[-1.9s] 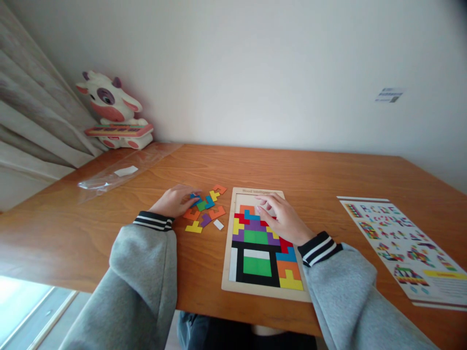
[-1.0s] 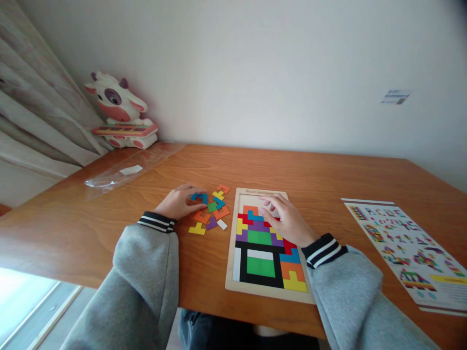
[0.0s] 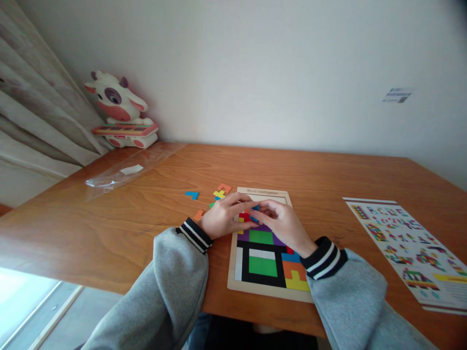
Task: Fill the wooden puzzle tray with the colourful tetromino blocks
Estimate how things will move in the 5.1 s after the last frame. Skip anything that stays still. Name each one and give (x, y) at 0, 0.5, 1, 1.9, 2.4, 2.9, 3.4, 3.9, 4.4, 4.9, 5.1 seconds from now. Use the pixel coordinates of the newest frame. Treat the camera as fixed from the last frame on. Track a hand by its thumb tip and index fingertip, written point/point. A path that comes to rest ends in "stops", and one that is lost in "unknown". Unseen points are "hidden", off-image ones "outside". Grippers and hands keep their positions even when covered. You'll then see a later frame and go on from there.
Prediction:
blue L-shaped block: (255, 212) (253, 206) (245, 197) (246, 203) (243, 206) stops
left hand: (256, 223)/(261, 205) (258, 222)/(257, 198) (235, 194)/(237, 192) (238, 218)/(255, 214) (234, 207)/(241, 204) (208, 190)/(215, 186) (223, 217)/(228, 206) (230, 219)/(235, 208) (231, 218)/(235, 207) (231, 216)/(235, 210) (226, 209)/(232, 204)
right hand: (250, 212)/(251, 211) (259, 202)/(253, 197) (247, 190)/(247, 192) (279, 192)/(277, 196) (280, 202)/(278, 201) (274, 213)/(274, 202) (277, 207)/(275, 202) (277, 204)/(274, 200) (281, 199)/(278, 198) (292, 190)/(286, 191) (291, 190)/(286, 191)

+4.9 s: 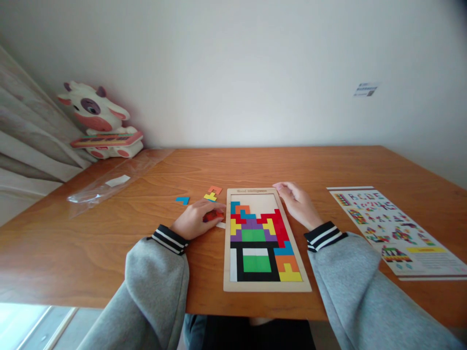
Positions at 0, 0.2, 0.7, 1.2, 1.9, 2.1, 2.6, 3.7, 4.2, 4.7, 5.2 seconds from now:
yellow T-shaped block: hidden hidden hidden hidden (176, 226) (176, 226) (176, 226) (260, 193) (258, 206) (258, 209) (258, 213)
left hand: (222, 217)/(226, 211) (217, 211)/(222, 206) (206, 208)/(210, 204) (204, 221)/(202, 212) (173, 167)/(178, 173) (172, 167)/(176, 176) (172, 197)/(173, 198) (258, 195)/(251, 193) (243, 210)/(248, 203) (247, 218)/(255, 212) (249, 221)/(258, 219)
right hand: (278, 186)/(274, 187) (277, 186)/(273, 187) (277, 187)/(273, 188) (276, 187)/(273, 188) (273, 190)/(271, 192) (271, 192)/(270, 194) (268, 196)/(267, 198) (262, 201)/(258, 200) (264, 202)/(258, 203) (262, 205)/(256, 206) (269, 195)/(262, 195)

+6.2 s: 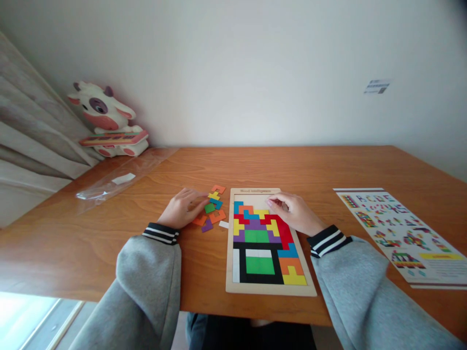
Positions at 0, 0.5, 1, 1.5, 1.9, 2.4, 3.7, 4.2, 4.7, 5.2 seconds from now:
green square block: (209, 208) (209, 208) (207, 206) (203, 204) (249, 202) (272, 207) stops
purple block: (207, 226) (207, 226) (207, 226) (207, 226) (207, 226) (207, 226) (207, 226) (207, 226) (204, 223) (236, 201)
left hand: (207, 202)/(211, 197) (216, 209)/(217, 203) (214, 210)/(210, 198) (208, 208)/(204, 196) (250, 206)/(245, 196) (246, 207)/(245, 203) (216, 220)/(217, 213) (222, 227)/(226, 221) (205, 227)/(210, 218) (239, 208)/(239, 196)
right hand: (269, 203)/(266, 206) (269, 202)/(267, 203) (273, 196)/(271, 197) (283, 186)/(281, 186) (261, 205)/(257, 199) (271, 203)/(270, 204) (271, 201)/(271, 205) (272, 201)/(271, 205) (273, 200)/(271, 202) (272, 196)/(269, 198)

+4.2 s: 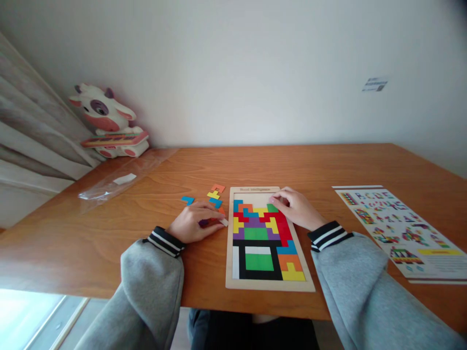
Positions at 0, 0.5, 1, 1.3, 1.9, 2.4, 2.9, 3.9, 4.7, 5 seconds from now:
purple block: (204, 223) (205, 220) (236, 198) (261, 193) (262, 198) (256, 204) stops
left hand: (222, 225)/(226, 219) (205, 225)/(210, 216) (239, 206)/(238, 194) (265, 199)/(261, 190) (248, 195)/(253, 193) (248, 196)/(254, 195) (248, 195)/(254, 192) (202, 194)/(205, 191) (189, 220)/(191, 211) (197, 221)/(198, 210)
right hand: (271, 199)/(271, 203) (272, 198)/(271, 200) (271, 194)/(269, 196) (266, 197)/(262, 195) (265, 195)/(262, 194) (257, 199)/(255, 200) (262, 192)/(257, 196) (264, 192)/(257, 200) stops

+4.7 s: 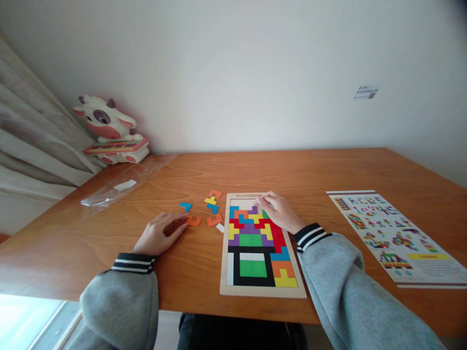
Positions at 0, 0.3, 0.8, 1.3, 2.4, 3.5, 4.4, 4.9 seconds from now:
orange U-shaped block: (193, 222) (194, 222) (198, 220) (231, 195) (234, 193) (241, 202) (244, 202) (245, 203)
left hand: (186, 226)/(189, 218) (195, 227)/(196, 216) (196, 225)/(199, 218) (222, 202)/(229, 198) (232, 196)/(229, 188) (232, 209)/(244, 198) (229, 210)/(243, 194) (231, 213)/(247, 196)
right hand: (258, 199)/(253, 206) (257, 200)/(254, 206) (257, 200)/(254, 205) (258, 198)/(255, 202) (261, 196)/(258, 200) (260, 198)/(258, 202) (257, 203)/(256, 204) (251, 211)/(255, 208)

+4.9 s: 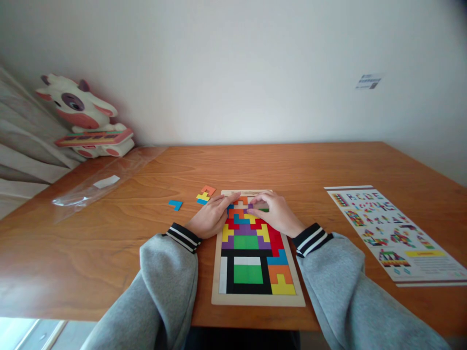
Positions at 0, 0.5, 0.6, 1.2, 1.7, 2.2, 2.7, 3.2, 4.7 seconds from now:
blue L-shaped block: (230, 207) (230, 207) (230, 207) (230, 207) (222, 207) (216, 198) (211, 193) (204, 187) (188, 184)
purple block: (250, 208) (246, 205) (241, 205) (217, 192) (218, 189) (221, 187) (216, 184) (208, 179) (193, 178)
orange U-shaped block: (240, 204) (240, 204) hidden hidden hidden hidden (235, 201) (228, 201) (228, 201)
orange U-shaped block: (208, 216) (208, 216) (208, 216) (208, 216) (208, 216) (208, 216) (208, 216) (208, 216) (236, 187)
left hand: (225, 211)/(242, 193) (239, 210)/(242, 195) (243, 213)/(246, 202) (220, 194)/(221, 191) (219, 190)/(219, 190) (224, 192)/(224, 192) (220, 188)/(218, 184) (212, 182)/(210, 178) (199, 180)/(194, 176)
right hand: (247, 209)/(251, 205) (248, 204)/(252, 202) (245, 206)/(248, 205) (226, 214)/(230, 204) (224, 216)/(228, 205) (222, 196)/(227, 192) (245, 210)/(234, 199) (238, 211)/(231, 201) (234, 188)/(239, 182)

